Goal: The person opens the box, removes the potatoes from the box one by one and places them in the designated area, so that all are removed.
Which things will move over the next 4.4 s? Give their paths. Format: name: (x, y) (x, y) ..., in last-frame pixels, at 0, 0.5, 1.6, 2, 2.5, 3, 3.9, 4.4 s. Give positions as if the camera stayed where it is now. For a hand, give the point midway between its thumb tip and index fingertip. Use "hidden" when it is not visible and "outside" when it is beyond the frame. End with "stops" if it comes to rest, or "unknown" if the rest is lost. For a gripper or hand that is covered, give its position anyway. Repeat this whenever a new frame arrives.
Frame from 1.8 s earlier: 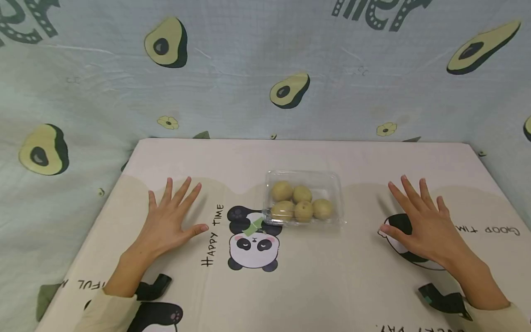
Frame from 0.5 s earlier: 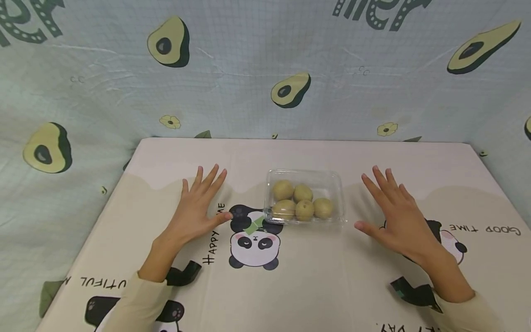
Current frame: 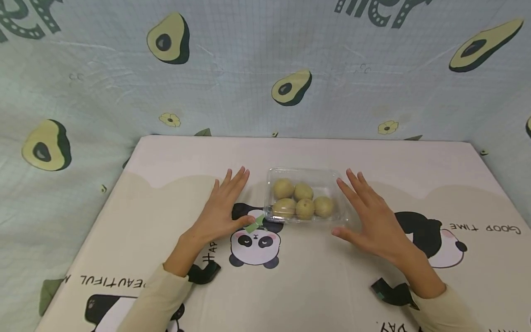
left hand: (248, 193) (262, 199) (270, 197) stops
right hand: (332, 206) (322, 207) (316, 205) (319, 203) stops

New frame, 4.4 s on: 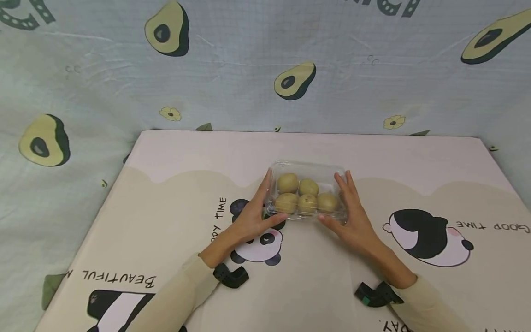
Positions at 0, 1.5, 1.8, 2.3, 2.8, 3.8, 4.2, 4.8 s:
clear plastic clamshell box: (308, 190) (307, 191) (307, 191) (307, 190) (307, 190) (310, 188) (311, 183) (309, 176)

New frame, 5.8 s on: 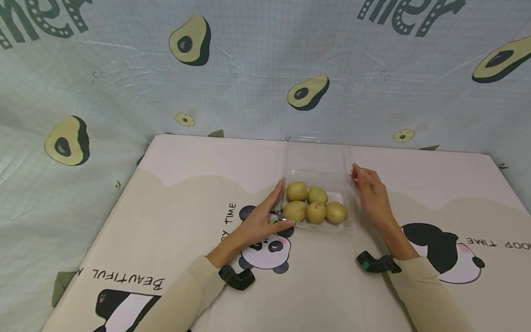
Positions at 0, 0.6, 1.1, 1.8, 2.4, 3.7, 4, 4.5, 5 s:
small yellow potato: (316, 213) (316, 213) (316, 213) (316, 213) (316, 213) (316, 213) (315, 213) (318, 205) (331, 186)
right hand: (353, 169) (352, 172) (349, 174) (341, 182) (319, 203) (309, 213) (309, 213) (313, 203) (326, 182)

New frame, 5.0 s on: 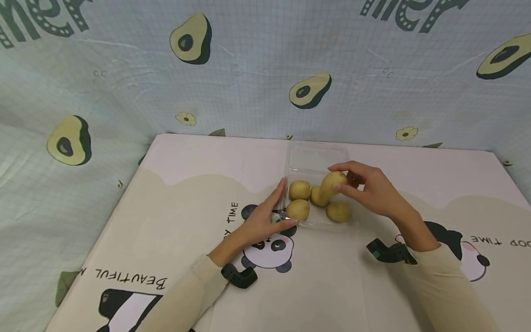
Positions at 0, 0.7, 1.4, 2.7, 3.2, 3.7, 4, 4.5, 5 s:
small yellow potato: (334, 184) (355, 163) (375, 156) (376, 168) stops
right hand: (329, 181) (354, 160) (377, 152) (377, 160) (376, 160) (379, 161) (380, 161) (382, 160) (388, 158)

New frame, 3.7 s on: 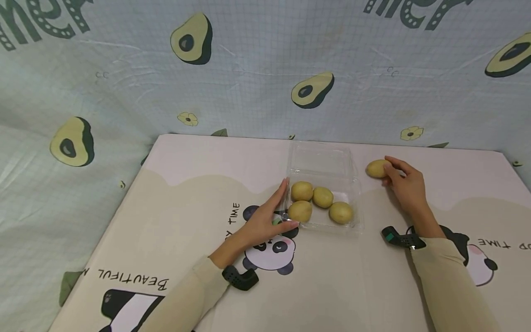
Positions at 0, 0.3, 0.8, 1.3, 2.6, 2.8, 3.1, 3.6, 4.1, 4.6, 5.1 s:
right hand: (383, 161) (384, 161) (386, 161) (392, 158) (347, 166) (337, 175) (324, 187) (309, 201) (300, 208) (298, 213) (297, 215)

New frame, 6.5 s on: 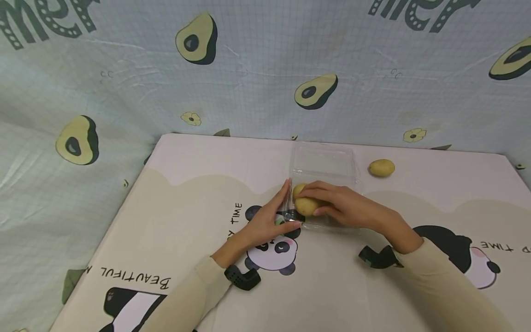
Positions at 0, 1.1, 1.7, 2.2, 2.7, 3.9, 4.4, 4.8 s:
small yellow potato: (308, 206) (339, 180) (366, 174) (391, 169) (412, 169) (412, 174) stops
right hand: (302, 206) (335, 181) (363, 175) (389, 171) (409, 169) (407, 172) stops

